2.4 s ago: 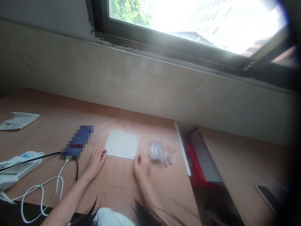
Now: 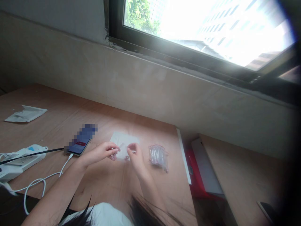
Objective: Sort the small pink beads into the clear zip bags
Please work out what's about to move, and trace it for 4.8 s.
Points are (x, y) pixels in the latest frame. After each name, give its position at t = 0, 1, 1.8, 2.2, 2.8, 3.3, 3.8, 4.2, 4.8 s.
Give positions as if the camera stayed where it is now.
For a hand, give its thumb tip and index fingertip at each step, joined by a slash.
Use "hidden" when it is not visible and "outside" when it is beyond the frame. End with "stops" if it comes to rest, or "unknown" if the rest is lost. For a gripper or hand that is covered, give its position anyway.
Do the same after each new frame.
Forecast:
small clear zip bag: (122, 151) (117, 151) (117, 148) (115, 147) (113, 147) (113, 147) (115, 146) stops
left hand: (119, 150)/(121, 153) (120, 147)/(119, 151) (112, 145)/(113, 145) (111, 143)/(110, 150) (108, 144)/(105, 148) (111, 140)/(109, 144) (114, 138)/(111, 142) (115, 137)/(112, 142) (119, 138)/(115, 142)
right hand: (128, 148)/(129, 147) (120, 147)/(119, 152) (124, 150)/(120, 146) (124, 145)/(124, 145) (121, 147)/(121, 150) stops

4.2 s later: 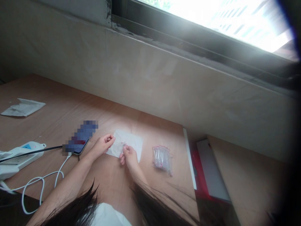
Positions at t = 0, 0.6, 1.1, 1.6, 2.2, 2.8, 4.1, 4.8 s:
small clear zip bag: (118, 146) (118, 147) (119, 149) (119, 158) (119, 159) (121, 160) (135, 124) (135, 124)
left hand: (116, 138)/(114, 142) (120, 139)/(117, 143) (115, 146)/(115, 146) (122, 143)/(120, 147) (120, 148)/(118, 152) (126, 148)/(125, 153) (111, 144)/(111, 147) (111, 146)/(111, 147)
right hand: (124, 146)/(124, 149) (124, 146)/(124, 149) (126, 149)/(127, 150) (130, 148)/(129, 149) (128, 150)/(127, 154) (125, 149)/(127, 150) (157, 138)/(161, 135) (171, 161)/(170, 163)

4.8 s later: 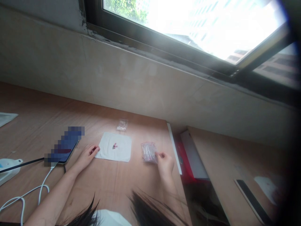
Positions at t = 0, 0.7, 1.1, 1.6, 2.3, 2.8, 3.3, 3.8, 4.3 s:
small clear zip bag: (150, 152) (143, 149) (113, 149) (107, 151) (106, 149) (104, 154) (100, 150) (101, 150) (104, 148)
left hand: (99, 148)/(100, 150) (102, 140)/(103, 141) (109, 150)/(110, 152) (109, 154)/(104, 157) (103, 142)/(100, 149) (99, 150)/(100, 155) (95, 148)/(93, 153) (95, 145)/(92, 152) (100, 142)/(97, 149)
right hand: (157, 153)/(157, 155) (148, 142)/(144, 143) (118, 143)/(117, 144) (108, 148)/(110, 155) (112, 148)/(113, 152) (110, 148)/(107, 150) (106, 151)/(108, 152) (109, 152)/(110, 154) (109, 151)/(111, 154)

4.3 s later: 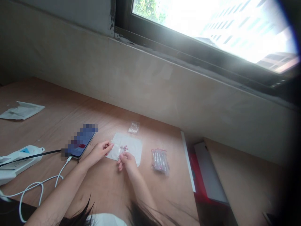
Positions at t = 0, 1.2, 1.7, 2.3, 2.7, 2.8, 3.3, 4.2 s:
small clear zip bag: (116, 150) (119, 160) (119, 163) (120, 168) (119, 164) (118, 163) (136, 124) (134, 127)
left hand: (114, 144)/(110, 150) (119, 149)/(119, 152) (120, 152)/(118, 155) (121, 151)/(120, 156) (118, 149)/(117, 153) (117, 147)/(117, 152) (111, 147)/(113, 146) (110, 149)/(112, 146)
right hand: (121, 154)/(121, 156) (129, 151)/(129, 154) (128, 152)/(128, 155) (126, 152)/(127, 156) (128, 152)/(129, 158) (127, 154)/(126, 157) (138, 126)/(138, 127) (165, 163)/(166, 162)

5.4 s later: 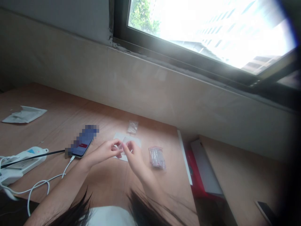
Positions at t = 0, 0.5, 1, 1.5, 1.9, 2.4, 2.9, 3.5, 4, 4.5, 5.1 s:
small clear zip bag: (122, 149) (118, 154) (121, 150) (117, 149) (113, 149) (114, 148) (117, 147) (118, 147) (119, 149) (120, 149) (121, 153)
left hand: (123, 151)/(124, 149) (121, 151)/(121, 159) (121, 148)/(118, 154) (111, 145)/(109, 150) (107, 146)/(106, 149) (110, 143)/(108, 148) (116, 140)/(112, 145) (120, 145)/(118, 145) (122, 145)/(119, 145) (121, 145)/(119, 145) (116, 145)/(118, 144)
right hand: (125, 145)/(126, 149) (122, 151)/(121, 156) (125, 148)/(123, 145) (125, 148)/(126, 146) (119, 151)/(121, 153) (120, 152)/(121, 154) (122, 151)/(123, 153) (123, 150)/(123, 153) (123, 150)/(123, 152) (125, 150)/(124, 153) (131, 150)/(128, 148)

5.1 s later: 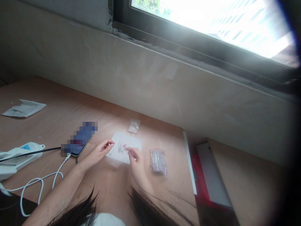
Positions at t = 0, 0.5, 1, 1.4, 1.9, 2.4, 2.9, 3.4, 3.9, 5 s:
small clear zip bag: (118, 156) (118, 160) (118, 166) (120, 167) (124, 159) (129, 148) (135, 124) stops
small clear zip bag: hidden hidden hidden hidden hidden hidden hidden (159, 160) (158, 163) (125, 156)
left hand: (113, 146)/(115, 145) (119, 149)/(118, 148) (119, 153)/(117, 157) (124, 151)/(123, 156) (120, 147)/(120, 152) (112, 140)/(114, 142) (111, 145)/(112, 148) (110, 147)/(111, 149) (111, 144)/(112, 145) (127, 152)/(123, 159)
right hand: (129, 152)/(126, 150) (129, 151)/(128, 155) (126, 153)/(126, 157) (126, 151)/(125, 153) (129, 152)/(127, 158) (132, 145)/(130, 148) (137, 126)/(139, 125) (165, 160)/(168, 159) (165, 160)/(162, 155) (126, 151)/(127, 159)

